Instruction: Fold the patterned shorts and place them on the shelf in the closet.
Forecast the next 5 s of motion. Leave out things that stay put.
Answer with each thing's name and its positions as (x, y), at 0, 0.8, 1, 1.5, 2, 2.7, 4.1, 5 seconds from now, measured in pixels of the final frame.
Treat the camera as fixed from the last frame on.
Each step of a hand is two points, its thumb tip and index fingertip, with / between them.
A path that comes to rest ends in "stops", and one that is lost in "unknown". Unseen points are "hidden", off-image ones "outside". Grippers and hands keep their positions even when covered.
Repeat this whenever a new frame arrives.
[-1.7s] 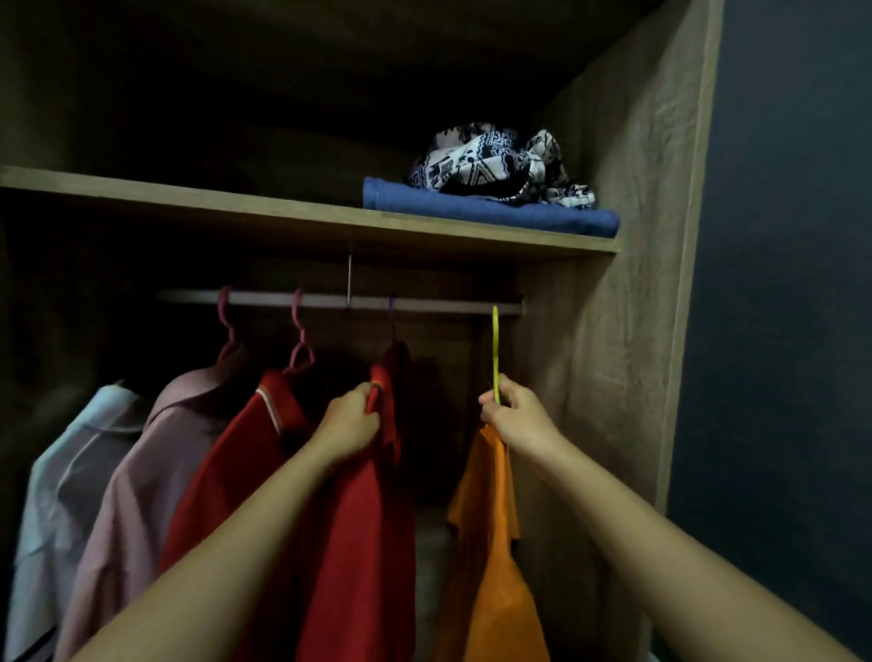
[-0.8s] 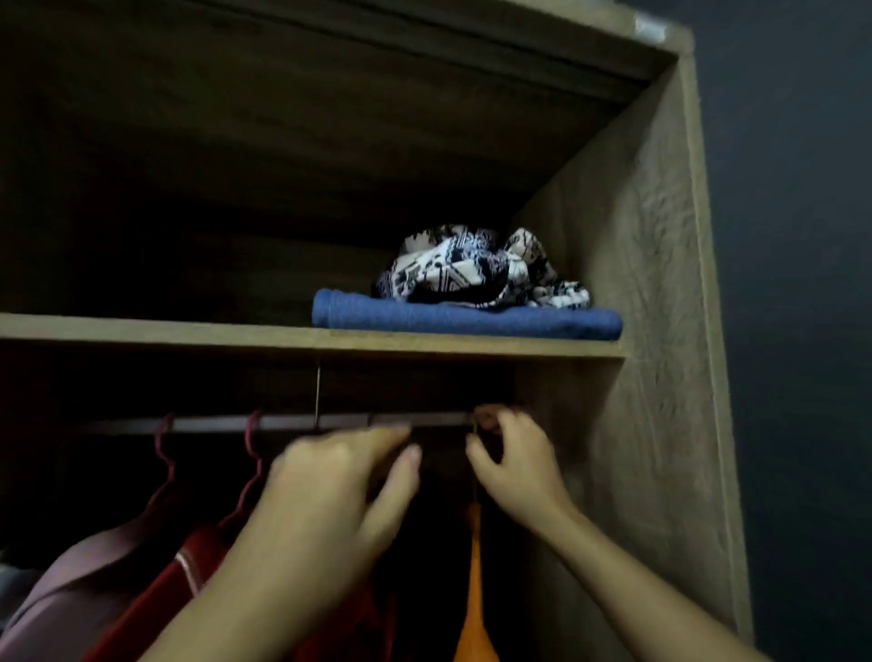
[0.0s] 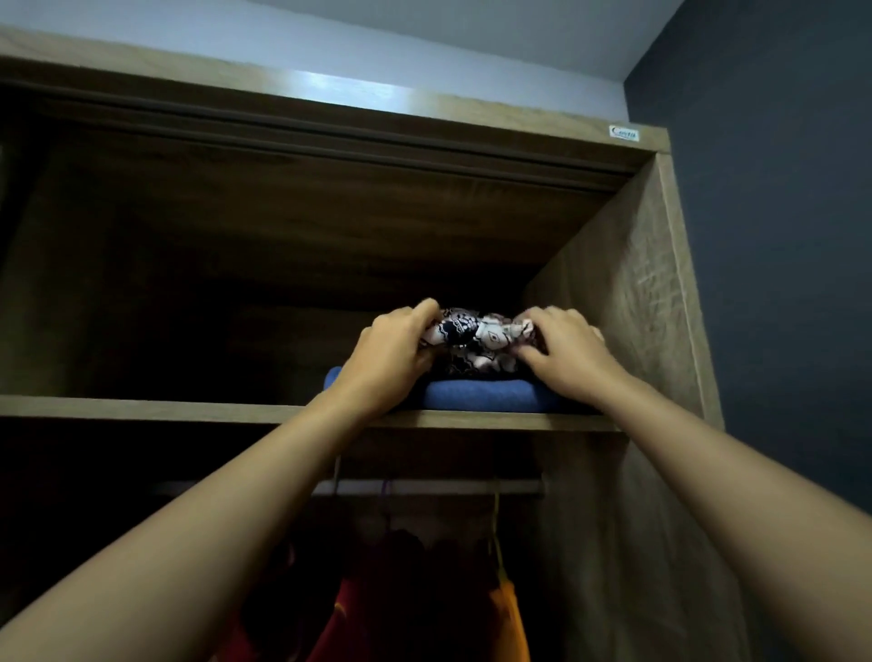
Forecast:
black and white patterned shorts: (477, 341) (191, 538) hidden hidden hidden hidden hidden hidden
left hand: (443, 342)/(437, 323) outside unknown
right hand: (513, 344)/(515, 316) (292, 200)/(374, 267) (140, 609)/(288, 596) unknown

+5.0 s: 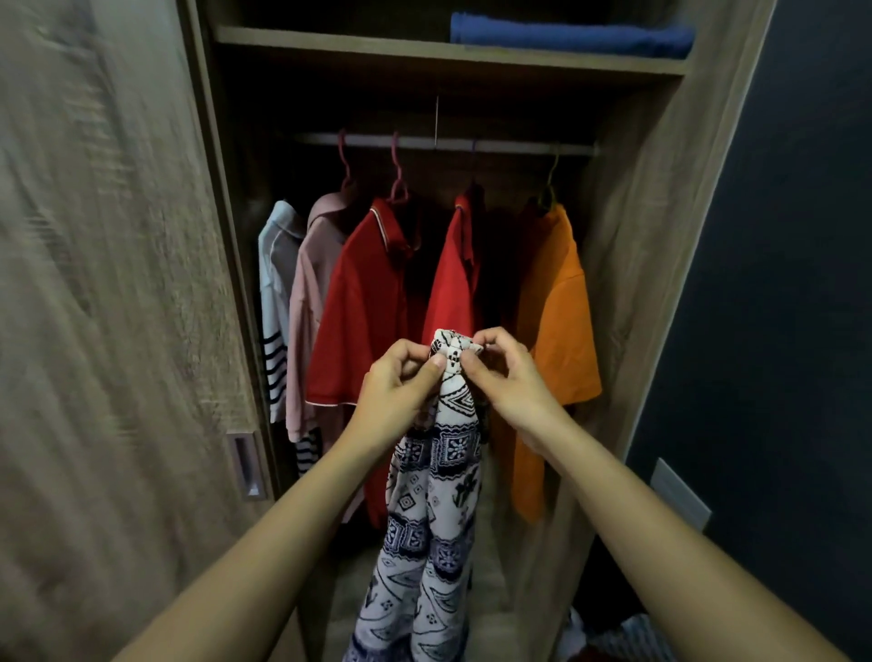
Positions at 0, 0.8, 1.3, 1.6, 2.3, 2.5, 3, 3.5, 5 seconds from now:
black and white patterned shorts: (433, 505) (440, 476) (417, 485) (444, 484) (475, 450) (481, 448) (483, 410) (478, 417) (426, 436)
left hand: (453, 358)/(445, 364) (386, 334)/(378, 293) (423, 396)/(391, 369) (403, 418)/(396, 421) (441, 504)/(431, 507) (433, 507)/(433, 488) (421, 538)/(408, 551) (394, 504)/(393, 507) (351, 357)/(370, 342)
right hand: (459, 352)/(465, 345) (460, 355)/(474, 312) (440, 359)/(436, 326) (446, 352)/(453, 337) (456, 317)/(474, 299) (446, 316)/(481, 293) (451, 276)/(473, 251) (483, 257)/(524, 259) (534, 326)/(532, 354)

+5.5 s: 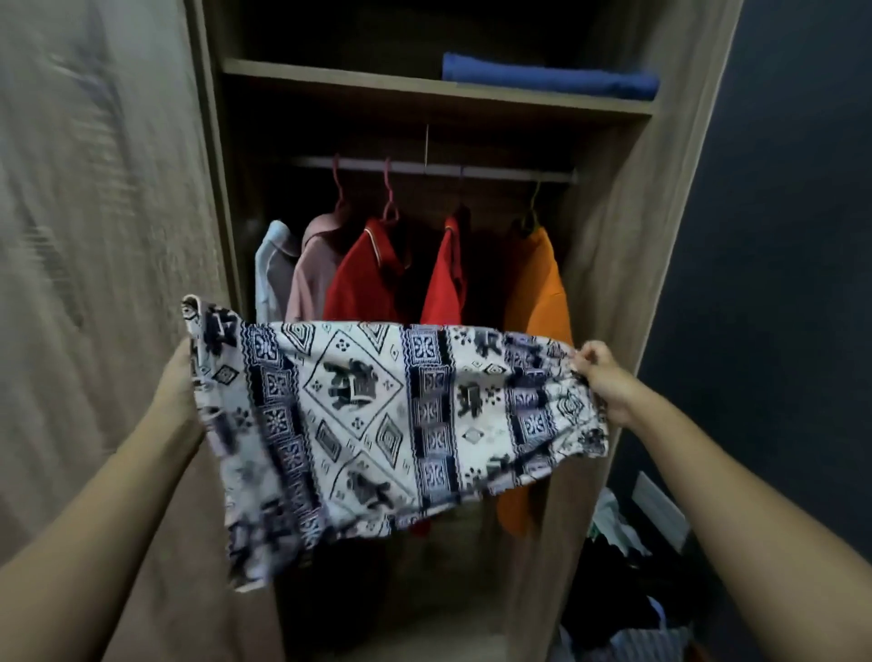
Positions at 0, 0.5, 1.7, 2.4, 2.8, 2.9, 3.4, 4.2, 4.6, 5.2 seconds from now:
black and white patterned shorts: (388, 423) (375, 467) (399, 520) (393, 517) (362, 493) (353, 483) (327, 441) (369, 528) (376, 515) (390, 433)
right hand: (571, 361)/(568, 363) (505, 406)/(498, 394) (402, 421)/(396, 409) (406, 440)/(403, 435) (424, 435)/(417, 426) (427, 424)/(421, 411) (421, 375)/(404, 374) (431, 423)/(416, 437) (430, 451)/(429, 460) (441, 401)/(462, 341)

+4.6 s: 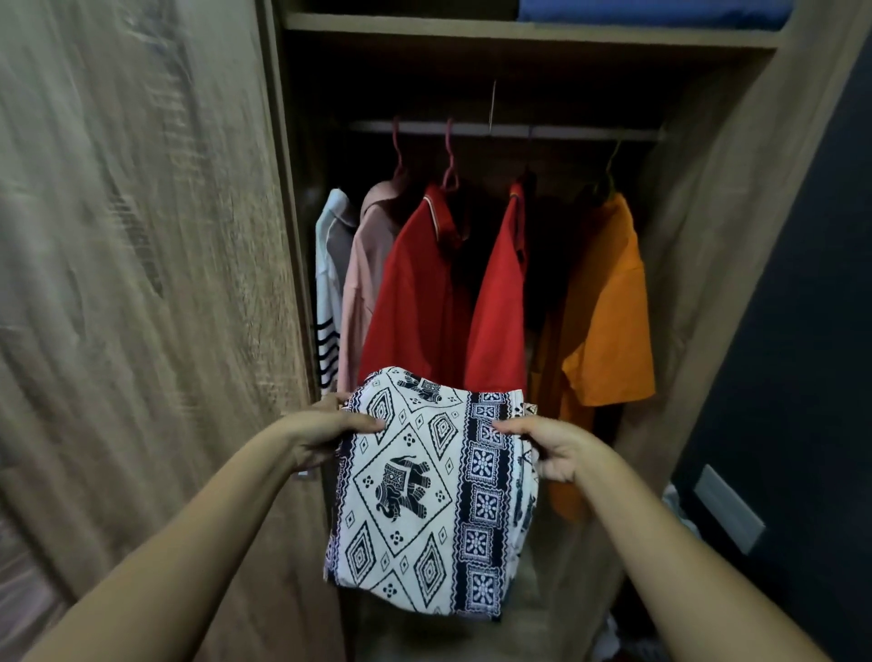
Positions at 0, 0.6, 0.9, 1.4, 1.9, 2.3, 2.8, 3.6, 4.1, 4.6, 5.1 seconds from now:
black and white patterned shorts: (431, 491) (448, 413) (458, 416) (446, 385) (483, 310) (549, 138) outside outside outside outside outside
left hand: (383, 427)/(369, 404) (393, 404)/(380, 311) (399, 406)/(388, 313) (369, 389)/(366, 328) (402, 275)/(430, 241) (437, 151)/(464, 164) outside outside outside outside outside
right hand: (488, 432)/(485, 440) (505, 382)/(530, 318) (521, 374)/(520, 345) (525, 407)/(517, 332) (572, 317)/(545, 312) (651, 170)/(634, 170) outside outside outside outside (725, 25)/outside

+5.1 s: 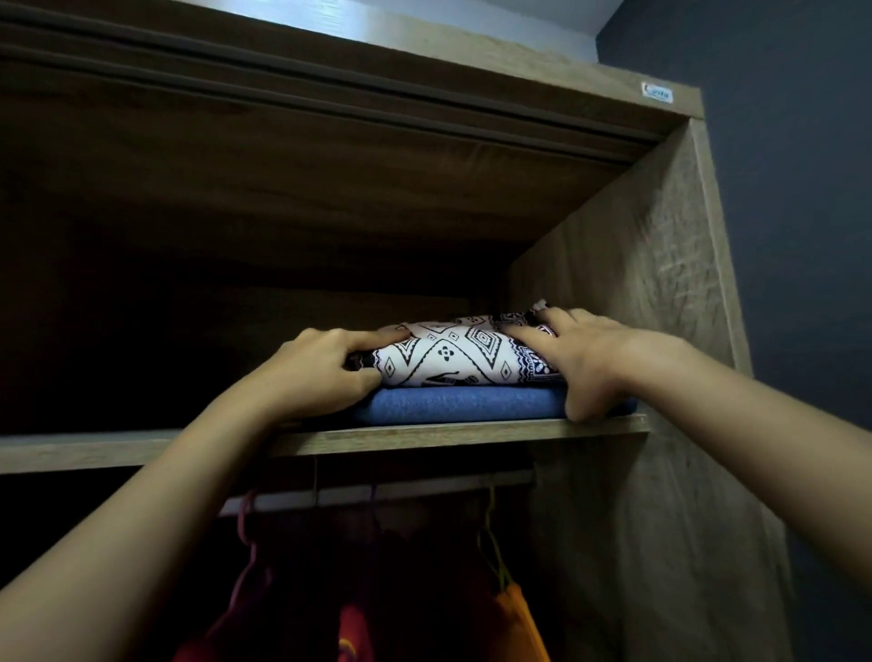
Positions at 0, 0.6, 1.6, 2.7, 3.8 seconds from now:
black and white patterned shorts: (456, 354) (478, 352) (497, 357) hidden hidden
left hand: (380, 369)/(409, 327) (409, 361)/(429, 329) (397, 400)/(378, 336) unknown
right hand: (578, 406)/(503, 319) (582, 379)/(537, 322) (581, 447)/(572, 343) unknown

